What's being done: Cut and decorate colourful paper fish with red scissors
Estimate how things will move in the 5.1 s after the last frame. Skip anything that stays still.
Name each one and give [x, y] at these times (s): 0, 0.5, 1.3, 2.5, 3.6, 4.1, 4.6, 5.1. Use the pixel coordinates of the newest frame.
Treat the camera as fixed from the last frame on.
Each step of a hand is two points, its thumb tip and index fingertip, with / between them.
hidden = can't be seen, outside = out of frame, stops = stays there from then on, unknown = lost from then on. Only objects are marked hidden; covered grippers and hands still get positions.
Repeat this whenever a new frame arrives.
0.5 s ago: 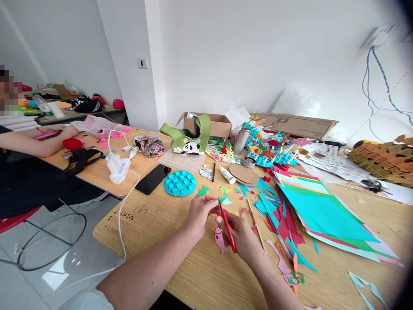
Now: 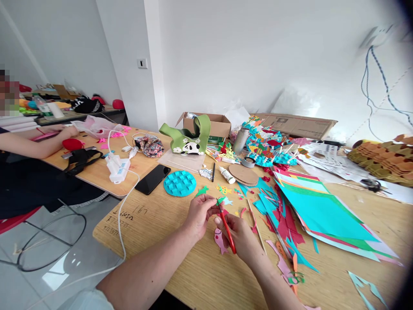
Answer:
red scissors: [227, 227] [228, 227] [247, 216] [244, 217] [234, 227] [233, 229] [234, 226] [235, 225]
green paper piece: [220, 201] [221, 200] [222, 200] [228, 210] [220, 200] [218, 198] [218, 193] [217, 192]
left hand: [219, 200]/[215, 202] [220, 200]/[216, 203] [220, 199]/[219, 201] [228, 208]/[226, 210] [220, 198]/[217, 202] stops
right hand: [212, 217]/[221, 231] [212, 217]/[222, 233] [229, 209]/[234, 211] [225, 212]/[232, 211] [237, 224]/[235, 227] [235, 224]/[232, 227] [236, 223]/[234, 226] [234, 221]/[236, 223]

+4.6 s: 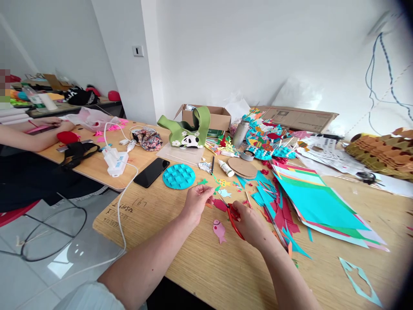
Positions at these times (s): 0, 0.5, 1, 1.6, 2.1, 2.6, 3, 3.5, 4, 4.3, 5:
red scissors: [232, 217] [233, 215] [255, 205] [252, 205] [237, 218] [230, 217] stops
green paper piece: [217, 185] [216, 185] [234, 202] [232, 196] [220, 187] [220, 192] stops
left hand: [217, 189]/[214, 192] [217, 188]/[214, 192] [231, 203]/[227, 206] [226, 200]/[223, 201] [218, 190]/[215, 191] [219, 192]/[217, 195] [220, 192]/[221, 198] [222, 193]/[223, 198] [223, 193]/[225, 198] [224, 193]/[226, 197] [222, 192]/[224, 194]
right hand: [234, 214]/[232, 217] [233, 213]/[234, 214] [238, 199]/[241, 199] [236, 196]/[241, 197] [221, 212]/[228, 225] [215, 207]/[219, 221] [215, 207]/[220, 220] [218, 205]/[219, 217] stops

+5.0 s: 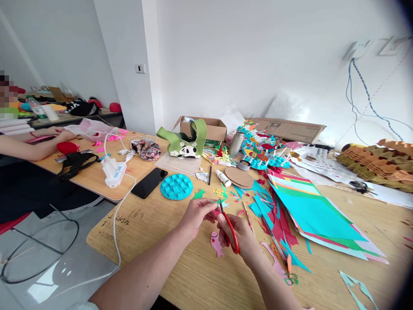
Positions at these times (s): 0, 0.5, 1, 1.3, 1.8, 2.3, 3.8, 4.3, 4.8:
red scissors: [229, 226] [226, 228] [228, 228] [228, 228] [228, 228] [228, 227] [229, 229] [227, 229] [243, 212]
green paper piece: [219, 201] [219, 201] [219, 200] [219, 200] [220, 200] [220, 199] [220, 199] [213, 195] [228, 214]
left hand: [218, 203]/[220, 205] [216, 204]/[214, 205] [217, 204]/[215, 205] [217, 204]/[215, 205] [216, 203]/[214, 205] [217, 203]/[214, 205] [216, 204]/[214, 206] [212, 197]/[210, 198] [227, 214]/[225, 215]
right hand: [216, 214]/[218, 229] [211, 219]/[219, 232] [214, 217]/[218, 232] [214, 217]/[218, 232] [214, 219]/[219, 233] [212, 221]/[221, 233] [214, 221]/[220, 235] [211, 220]/[220, 231] [232, 208]/[234, 207]

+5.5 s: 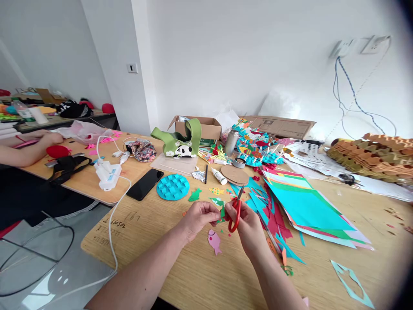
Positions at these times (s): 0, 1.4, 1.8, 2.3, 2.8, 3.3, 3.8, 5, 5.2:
red scissors: [236, 211] [218, 223] stops
green paper piece: [222, 213] [208, 196] [208, 196] [209, 196] [209, 196] [208, 195] [207, 194] [204, 192] [203, 192]
left hand: [222, 215]/[220, 216] [210, 199]/[209, 201] stops
right hand: [227, 205]/[228, 208] [213, 218]/[220, 224] [212, 218]/[220, 224] [212, 217]/[221, 224] [211, 217]/[221, 225] [213, 216]/[222, 224] stops

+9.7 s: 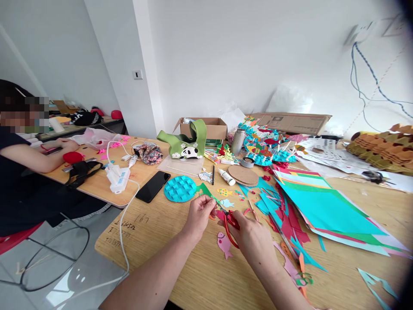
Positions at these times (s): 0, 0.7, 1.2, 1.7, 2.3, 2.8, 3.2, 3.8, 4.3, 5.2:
red scissors: [229, 224] [230, 224] [230, 224] [230, 224] [238, 222] [244, 243] [243, 240] [245, 214] [241, 216] [240, 216]
green paper piece: [206, 190] [206, 191] [207, 191] [207, 191] [204, 191] [198, 189] [199, 189] [216, 198] [218, 201] [222, 204]
left hand: [218, 199]/[216, 206] [218, 200]/[216, 207] [218, 200]/[216, 206] [218, 201]/[216, 206] [214, 199]/[212, 205] [210, 195]/[207, 200] [210, 196]/[207, 201] [227, 211]/[224, 217] stops
right hand: [226, 217]/[235, 225] [228, 218]/[236, 224] [229, 219]/[236, 223] [230, 219]/[237, 224] [237, 218]/[243, 222] [246, 242]/[249, 248] [240, 236]/[249, 244] [233, 213]/[238, 211] [229, 215]/[234, 215] [227, 218]/[234, 216]

